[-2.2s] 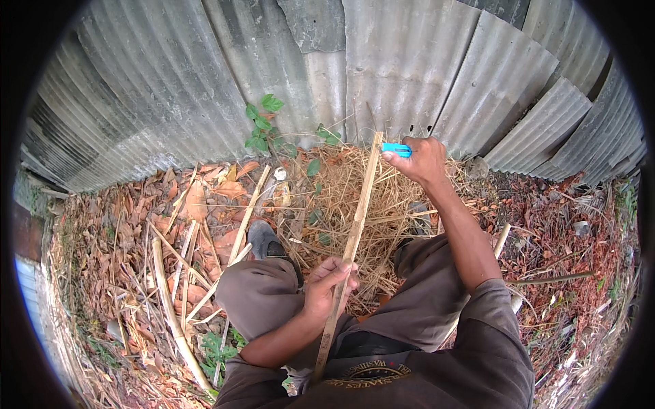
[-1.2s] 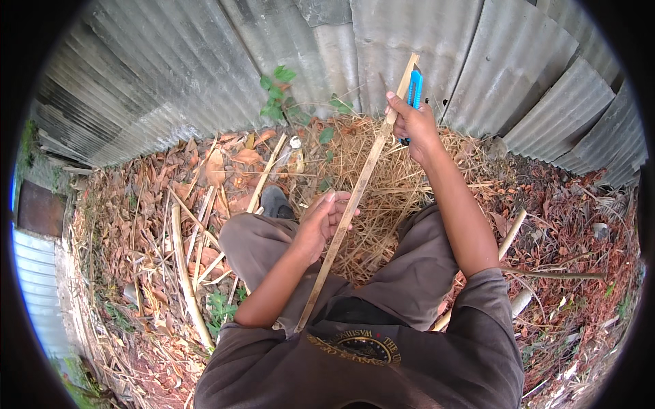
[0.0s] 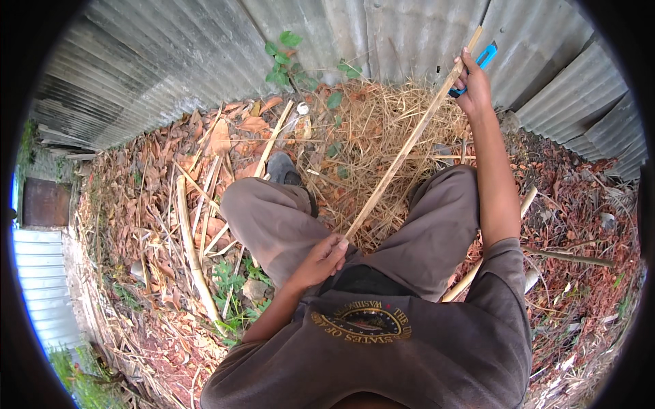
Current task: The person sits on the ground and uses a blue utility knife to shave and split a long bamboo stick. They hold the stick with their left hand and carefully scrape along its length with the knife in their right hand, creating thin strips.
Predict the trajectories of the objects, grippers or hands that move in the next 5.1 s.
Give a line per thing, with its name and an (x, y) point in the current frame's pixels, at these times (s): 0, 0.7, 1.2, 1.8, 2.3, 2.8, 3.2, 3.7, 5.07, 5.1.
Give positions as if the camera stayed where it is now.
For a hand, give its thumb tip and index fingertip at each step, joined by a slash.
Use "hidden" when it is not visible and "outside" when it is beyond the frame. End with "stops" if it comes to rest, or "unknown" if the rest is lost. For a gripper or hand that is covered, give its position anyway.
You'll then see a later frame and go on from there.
long flat bamboo stick: (409, 146) (406, 153) (407, 156) (405, 138) (332, 98) (328, 83) (330, 79) (357, 104) (352, 111) (355, 110)
blue utility knife: (477, 66) (477, 66) (474, 64) (466, 65) (390, 103) (356, 143) (353, 142) (385, 99) (373, 123) (381, 111)
left hand: (341, 241)/(352, 244) (309, 186)/(372, 194) (304, 192)/(368, 187) (353, 240)/(353, 223) (314, 214)/(289, 190) (324, 199)/(311, 172) (326, 200)/(313, 172) (328, 216)/(323, 186) (325, 233)/(324, 202) (324, 234)/(324, 203)
right hand: (465, 49)/(457, 60) (468, 48)/(456, 59) (465, 47)/(453, 58) (458, 46)/(441, 56) (363, 115)/(380, 110) (341, 164)/(371, 134) (338, 163)/(372, 135) (365, 112)/(404, 110) (358, 134)/(396, 124) (363, 124)/(401, 116)

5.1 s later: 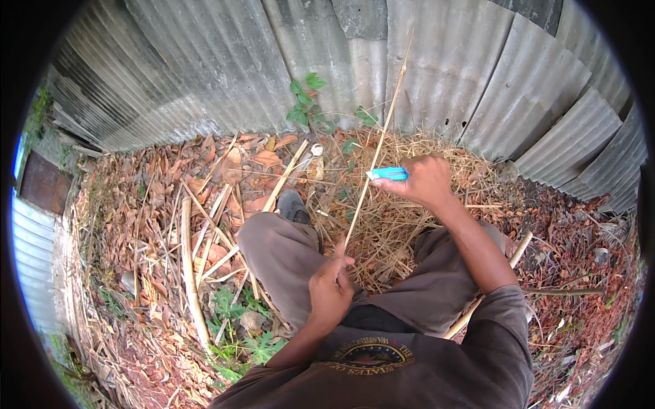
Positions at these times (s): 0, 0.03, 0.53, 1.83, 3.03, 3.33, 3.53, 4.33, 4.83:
long flat bamboo stick: (375, 161) (378, 160) (382, 163) (370, 141) (368, 155) (372, 149) (386, 161) (426, 212) (377, 150)
blue utility knife: (393, 174) (401, 163) (419, 144) (384, 200) (384, 196) (389, 180) (413, 143) (495, 122) (394, 188)
left hand: (339, 271)/(343, 243) (339, 272)/(343, 243) (338, 275)/(344, 248) (345, 245)/(339, 221) (351, 259)/(347, 234) (354, 256)/(350, 231) (359, 274)/(358, 248) (349, 319)/(355, 297) (363, 251)/(361, 225)
right hand: (380, 182)/(412, 175) (385, 173)/(417, 169) (400, 148)/(430, 152) (368, 219)/(401, 200) (367, 212)/(400, 198) (371, 200)/(406, 178) (393, 151)/(426, 153) (478, 109)/(490, 135) (375, 205)/(406, 189)

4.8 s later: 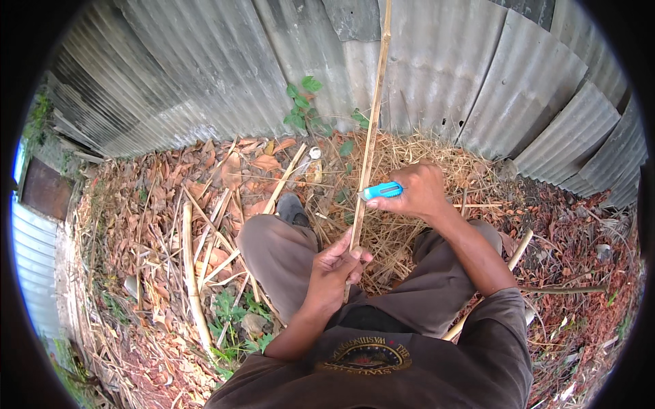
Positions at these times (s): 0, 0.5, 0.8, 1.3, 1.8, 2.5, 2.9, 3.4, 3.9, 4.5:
long flat bamboo stick: (369, 151) (366, 153) (382, 175) (422, 208) (363, 159) (360, 154) (360, 168) (388, 182) (411, 205) (366, 154)
blue utility knife: (388, 189) (383, 192) (409, 150) (489, 125) (387, 194) (386, 183) (386, 193) (424, 146) (471, 127) (388, 202)
left hand: (358, 252)/(356, 226) (360, 252)/(357, 226) (365, 271)/(364, 241) (364, 314)/(370, 287) (357, 250)/(358, 229) (354, 250)/(359, 230) (353, 263)/(357, 242) (362, 290)/(372, 272) (356, 315)/(368, 297) (351, 250)/(358, 228)
right hand: (369, 207)/(401, 190) (370, 212)/(402, 191) (386, 161)/(419, 156) (472, 108)/(483, 135) (370, 210)/(400, 194) (370, 198)/(404, 184) (367, 211)/(399, 194) (401, 154)/(432, 151) (456, 121)/(474, 138) (371, 220)/(402, 205)

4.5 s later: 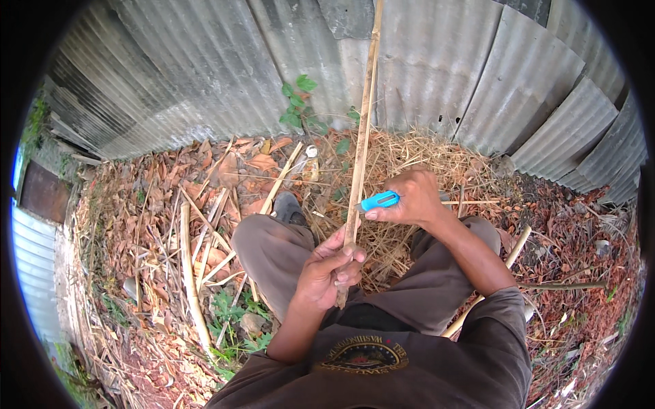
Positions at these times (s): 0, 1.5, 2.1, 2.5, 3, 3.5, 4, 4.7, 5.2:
long flat bamboo stick: (361, 151) (343, 166) (365, 155) (364, 172) (388, 187) (411, 212) (342, 148) (363, 154) (372, 175)
blue utility knife: (384, 199) (422, 169) (387, 196) (391, 181) (423, 145) (488, 120) (400, 179) (387, 187) (405, 151)
left hand: (347, 248)/(354, 226) (346, 251)/(347, 231) (353, 251)/(351, 229) (344, 267)/(352, 243) (352, 289)/(362, 265) (338, 315)/(351, 298) (334, 249)/(334, 228) (351, 249)/(352, 225) (345, 284)/(348, 260)
right hand: (367, 218)/(399, 202) (401, 179)/(426, 175) (371, 217)/(400, 199) (371, 197)/(406, 186) (400, 149)/(428, 154) (475, 104)/(486, 131) (381, 193)/(408, 180) (367, 204)/(397, 190) (381, 162)/(413, 158)

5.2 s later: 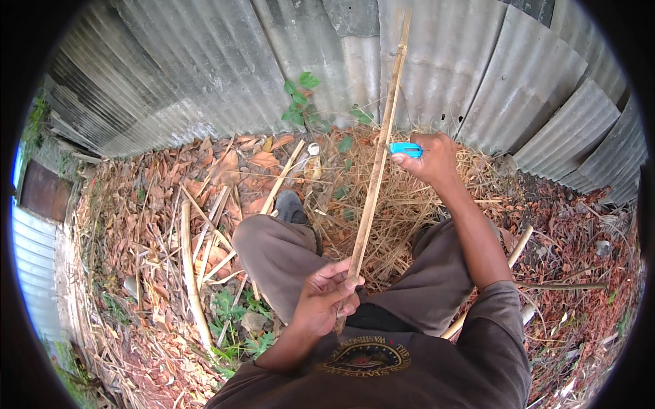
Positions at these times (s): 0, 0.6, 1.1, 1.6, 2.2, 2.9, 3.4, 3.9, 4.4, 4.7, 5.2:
long flat bamboo stick: (377, 174) (370, 203) (366, 151) (372, 163) (403, 200) (361, 147) (368, 160) (375, 168) (380, 178) (393, 193) (386, 224)
blue utility knife: (408, 149) (472, 131) (387, 193) (399, 168) (460, 117) (390, 194) (393, 175) (402, 166) (416, 147) (439, 126) (494, 132)
left hand: (349, 284)/(352, 260) (331, 307)/(334, 289) (354, 252)/(351, 230) (350, 264)/(351, 240) (346, 316)/(356, 293) (349, 246)/(346, 227) (353, 257)/(350, 236) (355, 270)/(353, 246) (353, 288)/(353, 265) (354, 305)/(357, 281) (336, 330)/(340, 313)
right hand: (385, 161)/(417, 156) (459, 120)/(471, 147) (368, 212)/(399, 195) (379, 185)/(413, 169) (443, 108)/(458, 128) (373, 210)/(402, 194) (375, 191)/(411, 178) (381, 179)/(412, 167) (395, 155)/(429, 151) (417, 128)/(441, 133) (484, 109)/(493, 136)

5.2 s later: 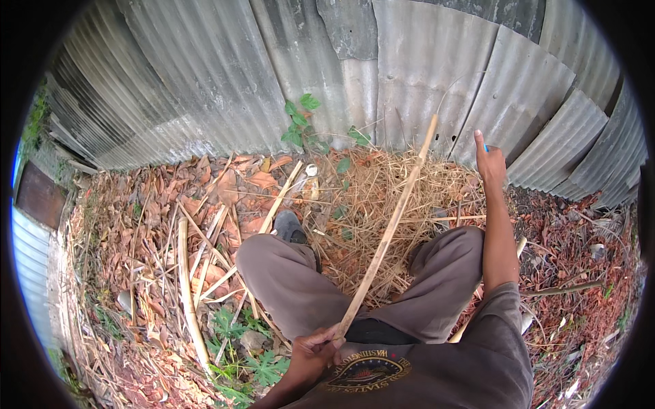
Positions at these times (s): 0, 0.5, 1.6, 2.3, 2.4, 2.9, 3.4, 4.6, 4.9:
long flat bamboo stick: (386, 240) (366, 175) (360, 184) (374, 207) (384, 218) (354, 233) (376, 167) (379, 200) (393, 221)
blue utility knife: (485, 149) (397, 198) (374, 210) (412, 154) (436, 141) (471, 161) (389, 203) (405, 168) (438, 147)
left hand: (341, 343)/(344, 327) (350, 271)/(346, 250) (344, 267)/(344, 246) (346, 293)/(353, 266) (343, 308)/(351, 283) (324, 325)/(328, 308) (365, 251)/(357, 230) (366, 288)/(363, 263) (359, 316)/(363, 294)
right hand: (475, 128)/(483, 153) (380, 212)/(407, 201) (361, 228)/(391, 206) (397, 160)/(423, 157) (415, 142)/(440, 149) (461, 150)/(475, 171) (375, 219)/(403, 201) (389, 177)/(419, 174) (423, 143)/(447, 154)

